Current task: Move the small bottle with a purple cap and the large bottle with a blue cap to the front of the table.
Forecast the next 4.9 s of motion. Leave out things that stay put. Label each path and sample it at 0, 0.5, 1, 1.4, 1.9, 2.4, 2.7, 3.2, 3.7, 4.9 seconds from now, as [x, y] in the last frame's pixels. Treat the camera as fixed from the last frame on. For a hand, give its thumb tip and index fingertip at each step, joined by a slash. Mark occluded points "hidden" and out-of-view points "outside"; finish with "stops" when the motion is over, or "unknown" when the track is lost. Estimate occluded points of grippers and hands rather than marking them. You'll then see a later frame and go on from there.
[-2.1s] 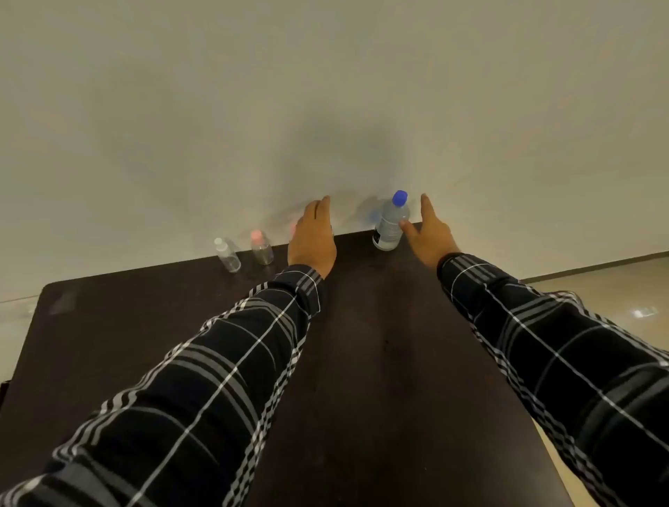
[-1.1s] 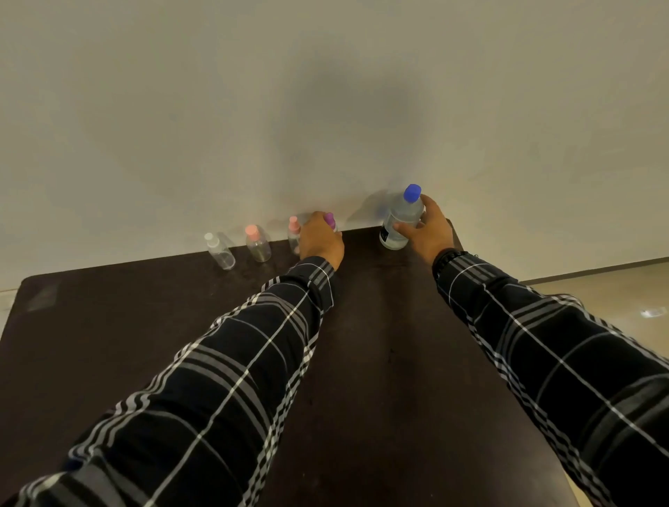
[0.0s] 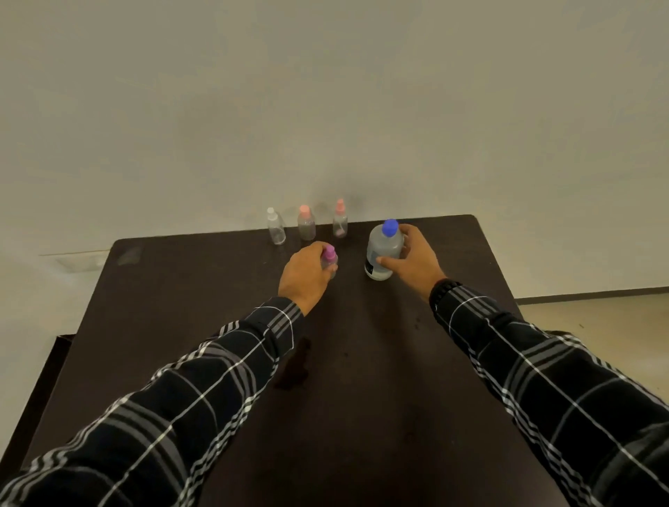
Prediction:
small clear purple-tinted bottle: [329, 266] [293, 307] [287, 317] [287, 314] [284, 314] [280, 347] [280, 363] [279, 364] [279, 363] [281, 379]
purple spray cap with tube: [329, 253] [291, 289] [285, 299] [285, 294] [281, 294] [278, 328] [277, 341] [276, 341] [276, 342] [277, 357]
large clear labeled bottle: [384, 252] [354, 288] [357, 294] [356, 299] [356, 317] [358, 340] [360, 353] [360, 352] [360, 352] [360, 367]
blue screw cap: [390, 227] [360, 262] [362, 267] [362, 269] [362, 289] [364, 308] [366, 321] [364, 320] [366, 320] [366, 336]
left hand: [334, 260]/[331, 254] [297, 304]/[291, 288] [292, 315]/[288, 299] [291, 313]/[289, 300] [288, 312]/[288, 299] [284, 346]/[285, 335] [283, 360]/[284, 347] [284, 359]/[284, 348] [284, 360]/[283, 345] [285, 375]/[285, 362]
right hand: [379, 262]/[393, 230] [350, 299]/[361, 264] [352, 306]/[362, 269] [353, 309]/[360, 273] [354, 330]/[358, 292] [354, 351]/[360, 314] [355, 365]/[364, 326] [355, 363]/[365, 324] [355, 363]/[365, 324] [356, 379]/[366, 338]

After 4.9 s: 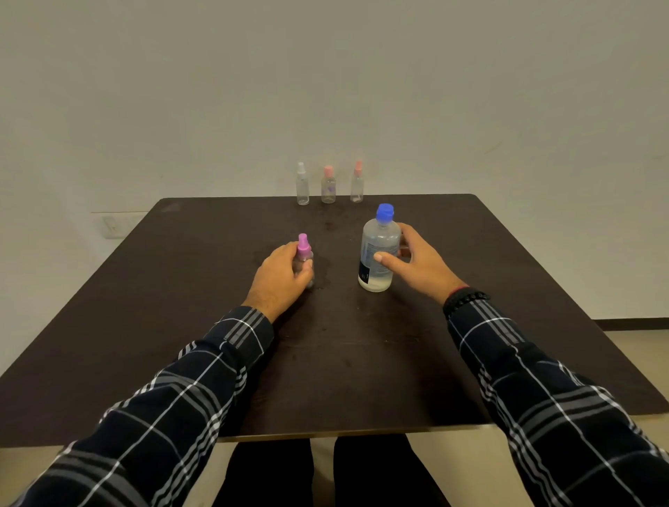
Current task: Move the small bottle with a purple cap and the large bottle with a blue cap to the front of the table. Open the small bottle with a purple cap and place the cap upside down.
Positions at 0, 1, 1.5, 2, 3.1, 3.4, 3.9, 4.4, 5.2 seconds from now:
purple spray cap with tube: [303, 243] [302, 243] [302, 242] [302, 242] [302, 242] [302, 242] [301, 242] [318, 213] [321, 271]
left hand: [309, 259]/[309, 253] [308, 272]/[300, 257] stops
right hand: [376, 254]/[384, 227] [299, 252]/[306, 247] [300, 251]/[299, 238] [300, 251]/[304, 231] [298, 255]/[305, 247] [295, 257]/[310, 236] [294, 256]/[306, 243] [313, 220]/[315, 213] [318, 271]/[326, 274]

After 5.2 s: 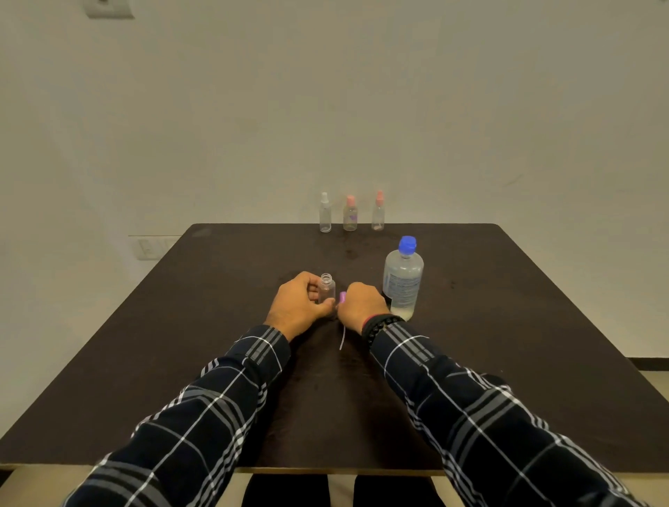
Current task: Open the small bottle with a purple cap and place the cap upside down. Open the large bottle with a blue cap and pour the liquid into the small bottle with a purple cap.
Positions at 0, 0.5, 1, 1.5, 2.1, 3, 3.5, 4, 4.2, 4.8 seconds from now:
large clear labeled bottle: [402, 282] [402, 282] [402, 283] [400, 284] [402, 285] [400, 285] [399, 285] [392, 273] [386, 271] [373, 266]
blue screw cap: [408, 245] [408, 245] [405, 244] [405, 243] [431, 272] [404, 333] stops
left hand: [332, 303]/[325, 287] [334, 287]/[308, 254] [422, 287]/[390, 249] [417, 287]/[396, 254] [417, 289]/[397, 254] [413, 293]/[385, 252] [325, 292]/[310, 263] [334, 299]/[327, 279] stops
right hand: [339, 300]/[347, 302] [390, 297]/[406, 326] [429, 259]/[432, 255] [403, 248]/[408, 244] [429, 278]/[429, 266] [405, 323]/[418, 303] [388, 298]/[401, 264] [384, 290]/[391, 252] [381, 289]/[385, 250] [372, 285]/[371, 244]

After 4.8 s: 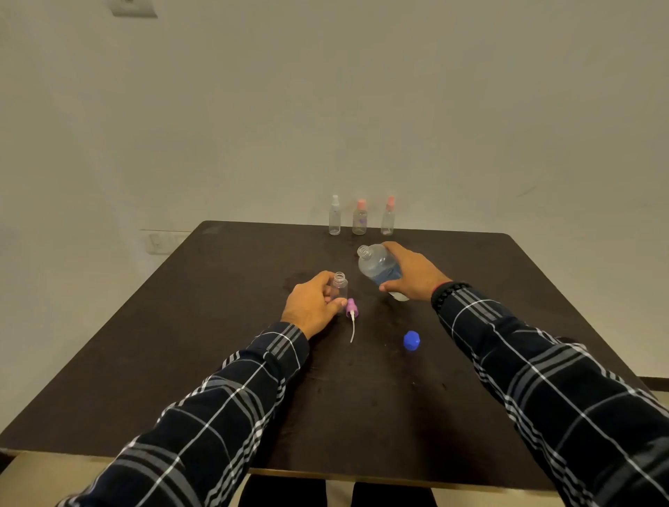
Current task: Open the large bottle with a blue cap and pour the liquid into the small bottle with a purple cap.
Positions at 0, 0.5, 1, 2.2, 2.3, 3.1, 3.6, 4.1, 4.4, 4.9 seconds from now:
right hand: [380, 290]/[381, 249] [377, 297]/[370, 254] [376, 294]/[366, 253] [379, 289]/[367, 249] stops

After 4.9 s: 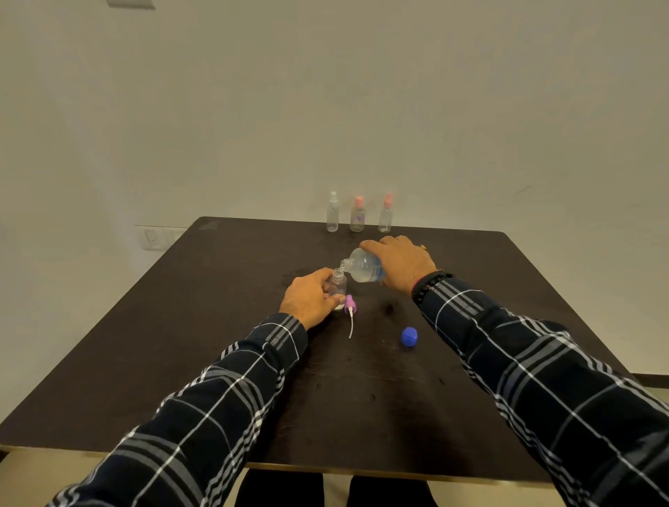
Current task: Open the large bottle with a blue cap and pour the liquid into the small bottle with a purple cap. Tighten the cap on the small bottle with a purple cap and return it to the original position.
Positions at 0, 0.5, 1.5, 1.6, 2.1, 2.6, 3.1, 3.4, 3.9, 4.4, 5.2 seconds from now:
large clear labeled bottle: [371, 267] [371, 266] [371, 265] [371, 266] [372, 267] [372, 266] [373, 268] [380, 261] [403, 273] [410, 274] [411, 274]
right hand: [378, 278]/[364, 242] [379, 278]/[364, 243] [380, 277]/[365, 243] [379, 277]/[365, 243] [379, 279]/[365, 244] [380, 279]/[365, 243] [375, 287]/[368, 249] [373, 280]/[382, 239] [389, 283]/[406, 250] [393, 290]/[421, 256] [349, 295]/[362, 296]

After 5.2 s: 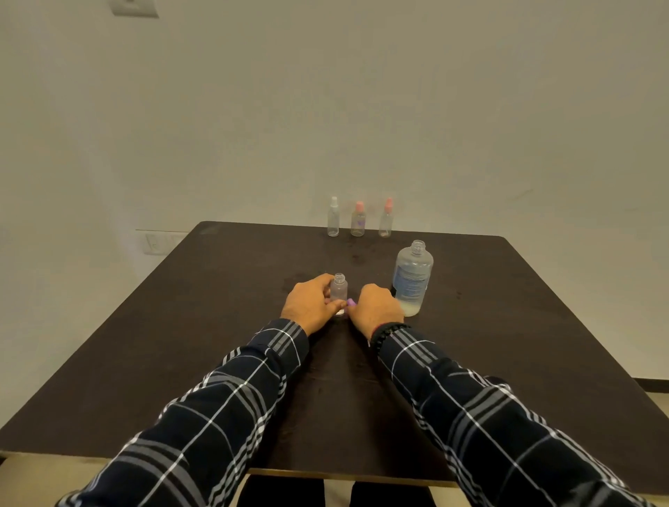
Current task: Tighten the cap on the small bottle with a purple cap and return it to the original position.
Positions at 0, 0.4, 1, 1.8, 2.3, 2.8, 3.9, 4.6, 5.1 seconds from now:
purple spray cap with tube: [350, 304] [363, 265] [360, 240] [341, 269] stops
right hand: [350, 299]/[363, 301] [360, 267]/[365, 261] [359, 244]/[365, 232] [340, 271]/[345, 263] [329, 278]/[349, 268] [329, 279]/[346, 274] [335, 276]/[339, 271] [334, 275]/[341, 272] [422, 276]/[453, 264]

